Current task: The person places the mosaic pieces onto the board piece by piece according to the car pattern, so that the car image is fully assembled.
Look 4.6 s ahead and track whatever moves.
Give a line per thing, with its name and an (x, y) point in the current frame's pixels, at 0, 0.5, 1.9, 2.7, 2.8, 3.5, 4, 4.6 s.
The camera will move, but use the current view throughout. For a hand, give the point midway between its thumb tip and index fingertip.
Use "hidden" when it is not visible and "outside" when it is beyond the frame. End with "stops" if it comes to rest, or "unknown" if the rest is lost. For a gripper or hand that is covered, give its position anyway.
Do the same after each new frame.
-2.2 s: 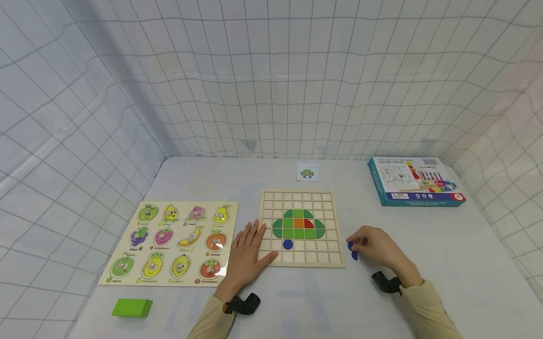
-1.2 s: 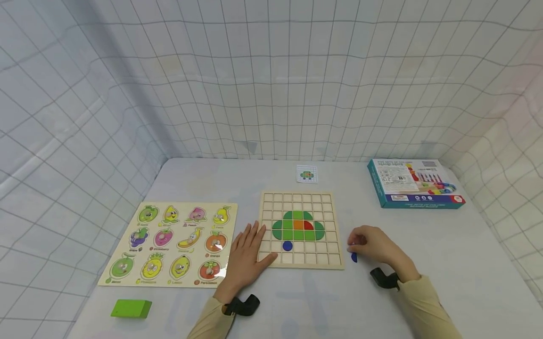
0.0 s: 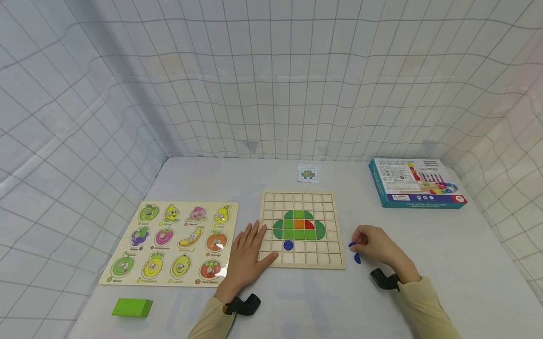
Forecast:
blue semicircle mosaic piece: (352, 244) (346, 241) (310, 244) stops
right hand: (343, 246) (336, 243) (301, 246) (301, 246) (301, 246) (344, 251) (347, 258) (346, 258)

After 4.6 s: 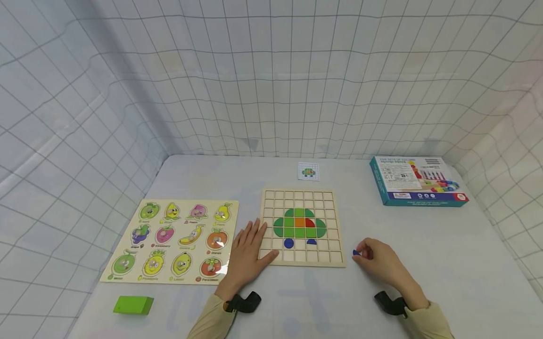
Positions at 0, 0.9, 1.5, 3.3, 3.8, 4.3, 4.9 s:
blue semicircle mosaic piece: (356, 252) (359, 256) (341, 250) (312, 245) stops
right hand: (347, 256) (349, 258) (330, 253) (304, 248) stops

